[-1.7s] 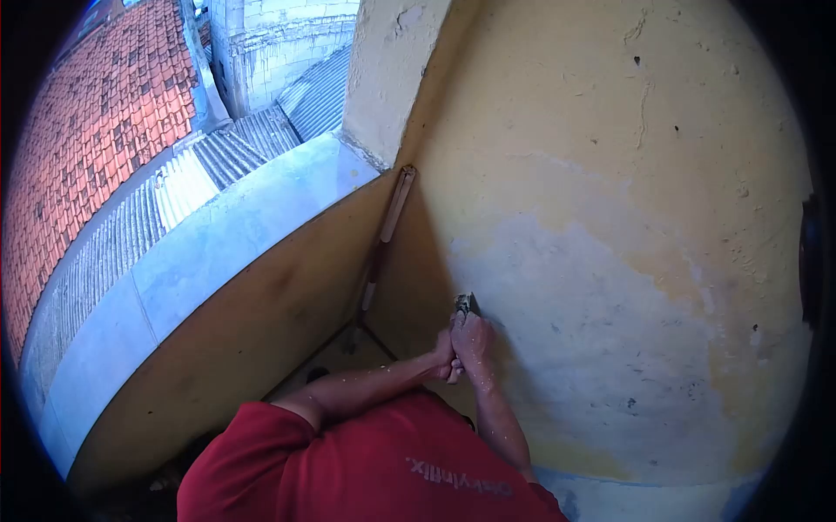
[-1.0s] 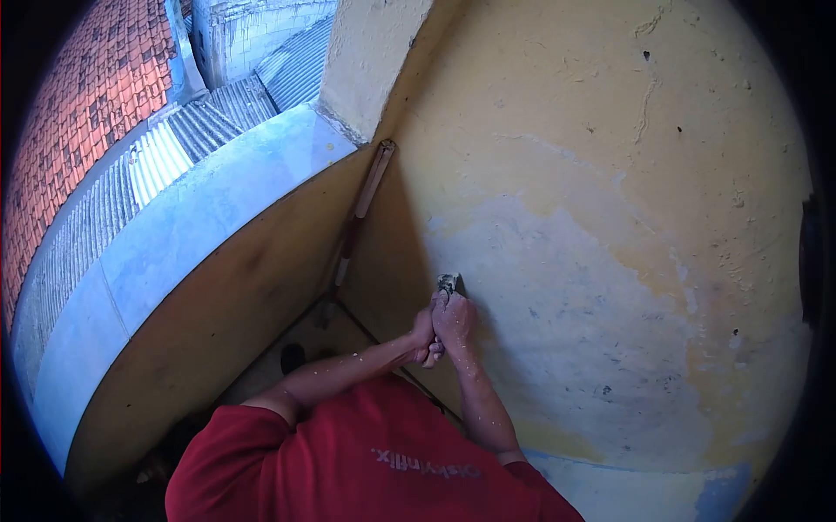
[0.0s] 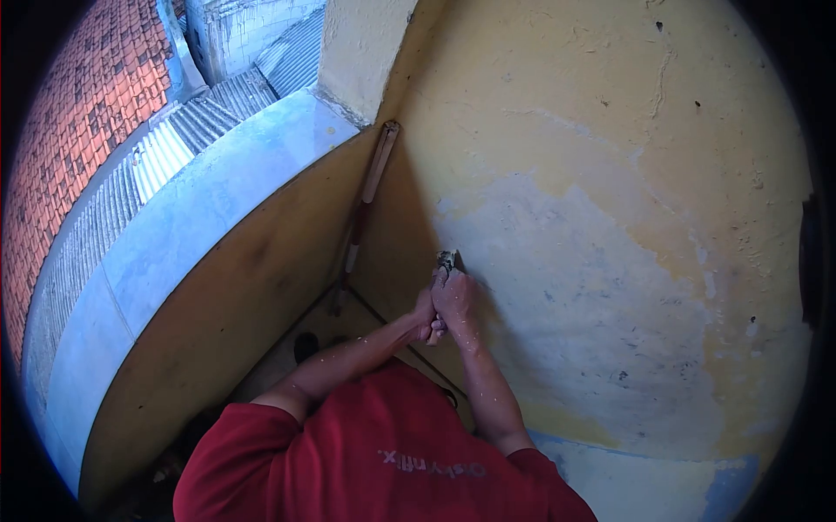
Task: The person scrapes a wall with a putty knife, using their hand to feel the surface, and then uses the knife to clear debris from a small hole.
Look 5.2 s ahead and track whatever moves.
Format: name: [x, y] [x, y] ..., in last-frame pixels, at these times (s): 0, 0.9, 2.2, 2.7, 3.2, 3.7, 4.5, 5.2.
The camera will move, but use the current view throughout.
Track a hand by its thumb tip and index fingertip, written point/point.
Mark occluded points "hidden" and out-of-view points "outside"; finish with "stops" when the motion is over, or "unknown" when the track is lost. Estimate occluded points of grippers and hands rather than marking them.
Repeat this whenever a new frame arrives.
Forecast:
metal putty knife: [447, 265] [445, 264] [457, 267] [459, 266] [443, 261] [398, 285] [509, 368] [485, 387]
left hand: [440, 275]/[456, 304] [438, 277]/[451, 306] [444, 273]/[458, 307] [445, 273]/[461, 304] [429, 265]/[444, 297] [392, 287]/[395, 310] [503, 371]/[509, 386] [473, 236]/[428, 204]
right hand: [443, 272]/[445, 284] [443, 272]/[444, 284] [448, 270]/[453, 283] [451, 270]/[454, 282] [435, 263]/[440, 273] [445, 437]/[451, 434] [508, 397]/[493, 400] [492, 408]/[476, 409]

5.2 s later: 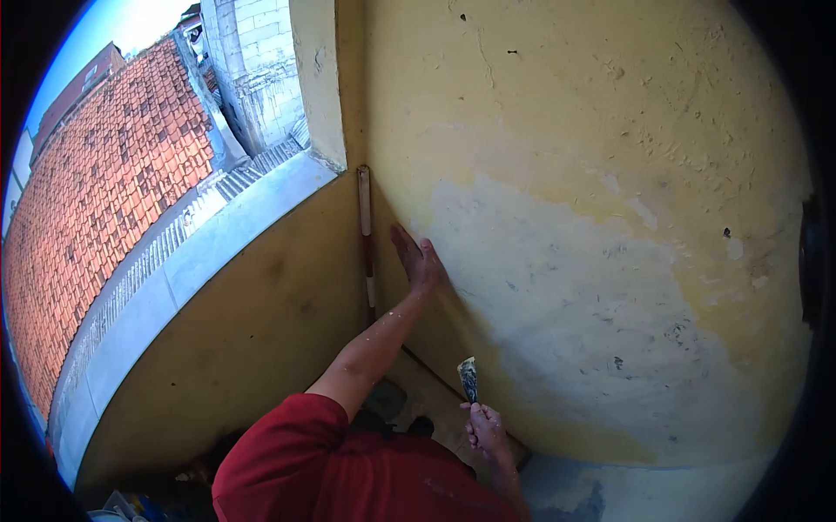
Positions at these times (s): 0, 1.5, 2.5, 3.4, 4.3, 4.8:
metal putty knife: [470, 385] [437, 237] [438, 222] [432, 237] [420, 235] [414, 229]
left hand: [437, 244]/[400, 224] [434, 277]/[433, 244] [430, 271]/[427, 226] [432, 272]/[429, 241] [426, 277]/[421, 245] [419, 271]/[415, 241]
right hand: [476, 405]/[465, 408] [436, 266]/[441, 252] [438, 263]/[441, 250] [438, 274]/[439, 261] [428, 265]/[428, 254] [422, 259]/[425, 248]

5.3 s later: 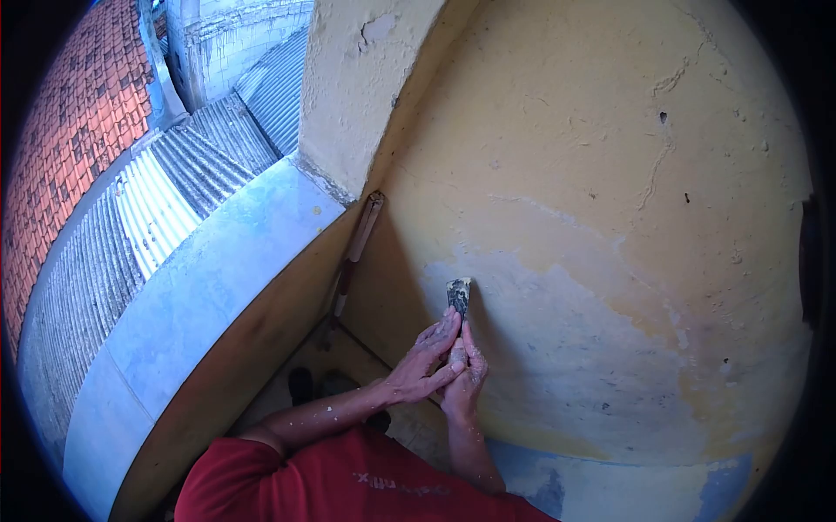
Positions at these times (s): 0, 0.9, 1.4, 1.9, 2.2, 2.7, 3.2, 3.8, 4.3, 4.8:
metal putty knife: [460, 301] [446, 298] [438, 297] [429, 286] [440, 296] [434, 294] [428, 291] [472, 310] [462, 282] [454, 280]
left hand: [457, 362]/[454, 311] [457, 367]/[452, 320] [444, 359]/[439, 312] [440, 347]/[431, 300] [449, 362]/[441, 312] [440, 355]/[431, 306] [437, 354]/[429, 305] [470, 384]/[468, 322] [468, 361]/[458, 298] unknown
right hand: [457, 337]/[462, 315] [455, 334]/[455, 314] [443, 333]/[443, 315] [437, 320]/[438, 303] [448, 335]/[447, 317] [437, 331]/[441, 313] [433, 327]/[436, 311] [470, 342]/[469, 321] [462, 322]/[458, 299] [460, 317]/[456, 297]

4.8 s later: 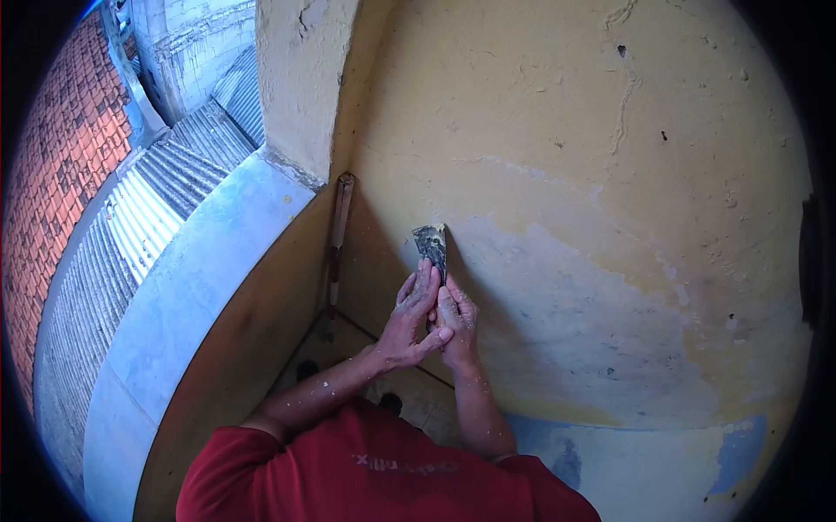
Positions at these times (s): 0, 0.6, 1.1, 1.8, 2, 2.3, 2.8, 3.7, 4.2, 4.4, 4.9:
metal putty knife: [434, 253] [447, 279] [431, 284] [436, 299] [425, 290] [424, 291] [523, 303] [526, 288] [542, 244] [516, 273] [489, 240]
right hand: [443, 290]/[439, 270] [458, 314]/[451, 296] [440, 315]/[437, 299] [443, 329]/[443, 311] [433, 320]/[438, 300] [436, 319]/[438, 300] [522, 341]/[519, 316] [523, 323]/[517, 294] [544, 294]/[538, 260] [519, 307]/[513, 277] [504, 282]/[500, 249]

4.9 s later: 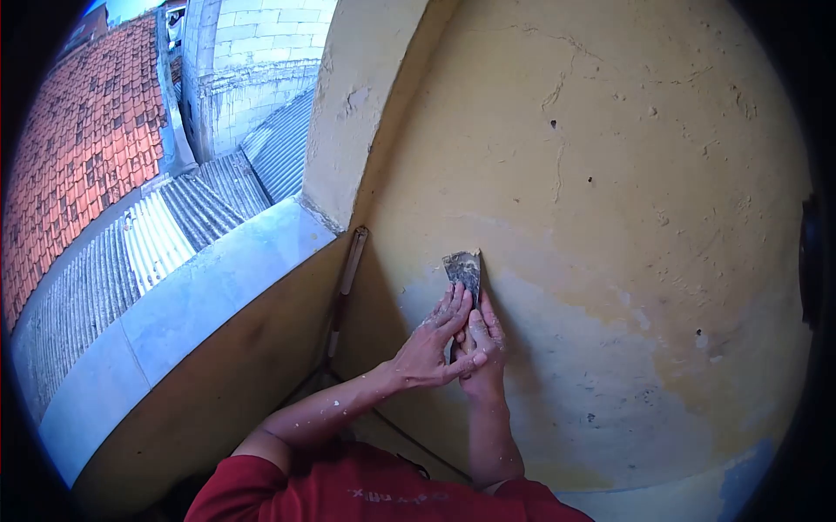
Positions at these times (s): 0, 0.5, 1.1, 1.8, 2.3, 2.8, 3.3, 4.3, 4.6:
metal putty knife: [468, 278] [461, 297] [450, 295] [440, 306] [418, 277] [423, 307] [397, 296] [480, 430] [494, 420]
left hand: [483, 361]/[467, 295] [469, 370]/[459, 312] [458, 364]/[445, 306] [443, 360]/[437, 313] [433, 335]/[418, 288] [427, 354]/[418, 311] [410, 337]/[398, 305] [483, 392]/[483, 369] [475, 417]/[456, 400]
right hand: [478, 311]/[478, 289] [464, 329]/[459, 309] [451, 325]/[448, 304] [444, 333]/[443, 312] [427, 314]/[423, 295] [420, 330]/[422, 313] [402, 329]/[399, 317] [480, 447]/[472, 449] [497, 436]/[493, 423]

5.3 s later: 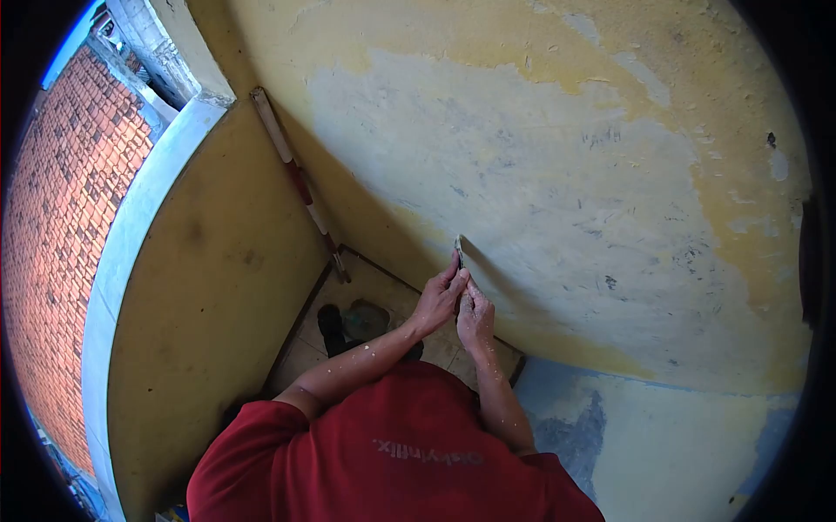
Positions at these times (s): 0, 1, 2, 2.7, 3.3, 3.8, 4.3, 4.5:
metal putty knife: [460, 260] [448, 252] [453, 260] [483, 263] [473, 257] [462, 253] [437, 243] [447, 243]
left hand: [465, 274]/[459, 255] [457, 268]/[453, 250] [458, 276]/[454, 261] [487, 287]/[485, 267] [476, 279]/[471, 261] [467, 273]/[463, 257] [447, 259]/[446, 246] [453, 259]/[454, 248]
right hand: [469, 291]/[469, 272] [459, 285]/[457, 271] [461, 288]/[459, 274] [488, 298]/[485, 287] [480, 292]/[478, 278] [472, 286]/[471, 269] [453, 276]/[453, 261] [458, 274]/[458, 257]

